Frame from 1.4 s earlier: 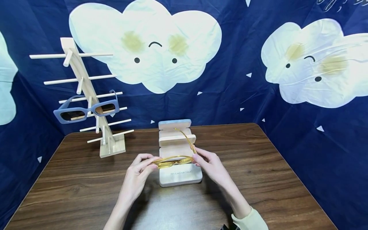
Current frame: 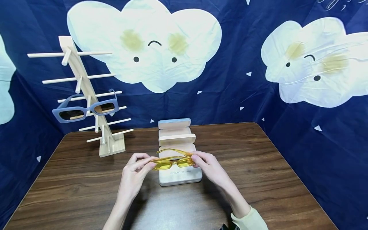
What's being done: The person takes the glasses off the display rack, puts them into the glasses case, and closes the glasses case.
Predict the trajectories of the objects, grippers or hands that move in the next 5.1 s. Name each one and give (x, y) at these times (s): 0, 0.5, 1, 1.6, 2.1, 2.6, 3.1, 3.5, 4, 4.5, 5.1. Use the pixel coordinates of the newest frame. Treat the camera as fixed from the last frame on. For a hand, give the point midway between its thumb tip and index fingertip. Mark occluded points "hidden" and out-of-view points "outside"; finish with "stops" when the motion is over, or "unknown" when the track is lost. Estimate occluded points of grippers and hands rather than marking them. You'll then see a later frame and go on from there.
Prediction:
yellow sunglasses: (174, 162) (174, 164) (175, 165) (175, 165) (175, 166) (175, 165) (178, 156) (178, 151) stops
left hand: (150, 161) (150, 161) (149, 163) (149, 162) (149, 162) (150, 162) (154, 155) (156, 150) stops
right hand: (184, 157) (185, 159) (186, 161) (186, 164) (187, 164) (187, 163) (189, 152) (189, 148) stops

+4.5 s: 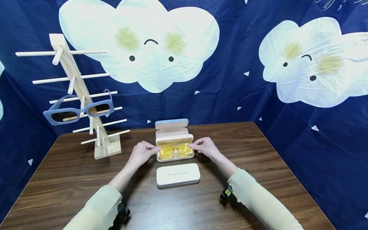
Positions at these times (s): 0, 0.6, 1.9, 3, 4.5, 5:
right hand: (185, 147) (185, 149) (185, 147) (184, 139) (184, 143) (183, 145)

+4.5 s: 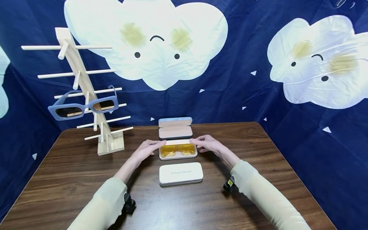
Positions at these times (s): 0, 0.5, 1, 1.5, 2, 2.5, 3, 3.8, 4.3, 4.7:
white glasses case: (178, 149) (178, 150) (178, 149) (178, 150) (178, 151) (179, 154) (178, 156) (167, 163) stops
left hand: (159, 142) (157, 144) (157, 145) (158, 148) (159, 151) (158, 154) (155, 151) (131, 145) (103, 141) (73, 136)
right hand: (187, 142) (187, 144) (187, 145) (187, 148) (187, 150) (188, 154) (188, 148) (173, 127) (154, 117) (139, 109)

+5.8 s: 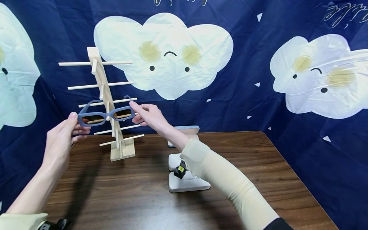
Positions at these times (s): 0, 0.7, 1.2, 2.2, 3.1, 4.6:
blue-framed sunglasses: (108, 116) (110, 116) (115, 120) (158, 139) (180, 152) (187, 158)
left hand: (76, 119) (76, 118) (81, 126) (130, 140) (154, 150) (161, 152)
right hand: (126, 109) (127, 108) (134, 109) (174, 129) (195, 145) (201, 152)

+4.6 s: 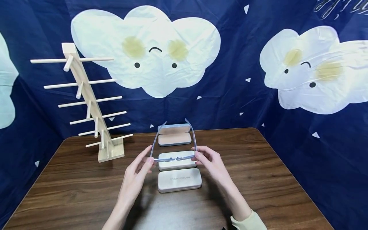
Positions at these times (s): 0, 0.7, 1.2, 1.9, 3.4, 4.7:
left hand: (146, 152) (148, 152) (149, 153) (151, 154) (152, 158) (152, 159)

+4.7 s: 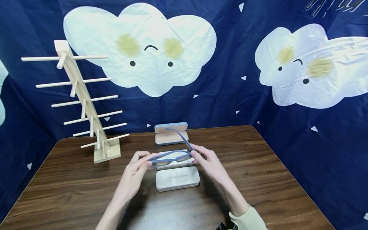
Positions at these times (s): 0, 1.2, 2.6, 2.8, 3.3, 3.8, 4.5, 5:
blue-framed sunglasses: (173, 160) (173, 161) (173, 163) (174, 163) (174, 157) (176, 148) (174, 137) (172, 134)
left hand: (149, 158) (148, 159) (147, 162) (149, 163) (150, 154) (151, 148) (152, 138) (152, 135)
right hand: (185, 149) (183, 152) (183, 156) (184, 158) (185, 155) (187, 147) (183, 136) (181, 133)

